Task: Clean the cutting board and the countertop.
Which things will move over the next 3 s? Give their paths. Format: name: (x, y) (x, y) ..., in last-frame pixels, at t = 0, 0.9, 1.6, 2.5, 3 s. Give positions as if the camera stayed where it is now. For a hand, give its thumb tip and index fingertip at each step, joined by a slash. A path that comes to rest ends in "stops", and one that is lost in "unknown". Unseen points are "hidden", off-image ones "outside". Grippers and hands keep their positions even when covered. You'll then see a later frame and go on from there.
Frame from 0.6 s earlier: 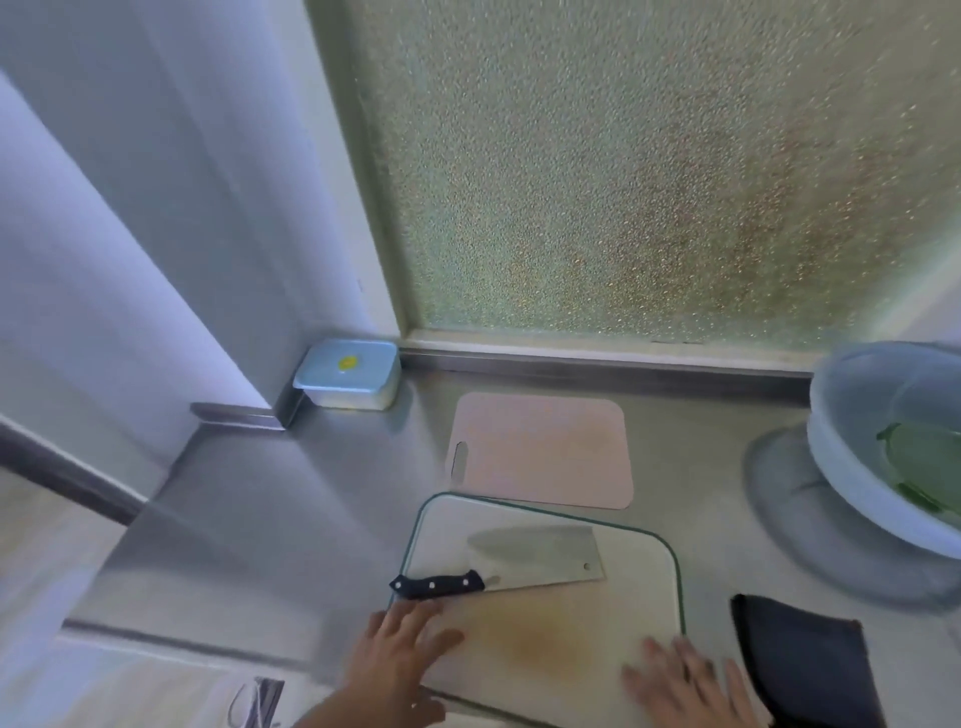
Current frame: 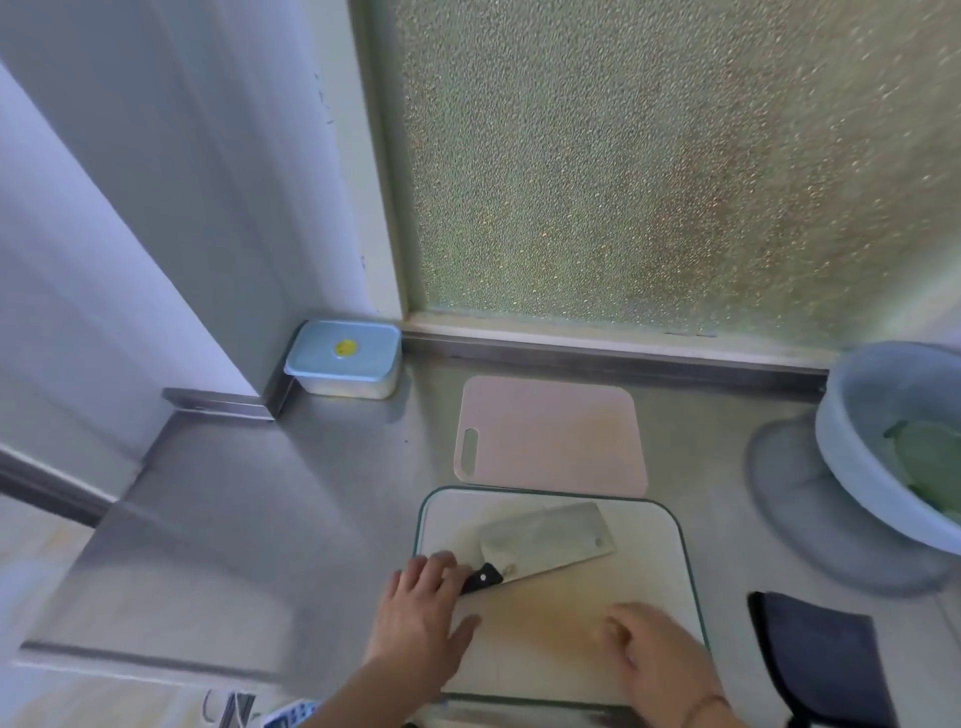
cleaver with black handle: (529, 546) (583, 461) (565, 441) stops
left hand: (485, 650)/(479, 597) (549, 713)/(550, 660) (491, 701)/(494, 693) (512, 506)/(489, 463) (516, 508)/(491, 465)
right hand: (588, 616)/(593, 633) (636, 515)/(625, 514) (626, 582)/(635, 591) (598, 514)/(609, 519) (600, 517)/(614, 521)

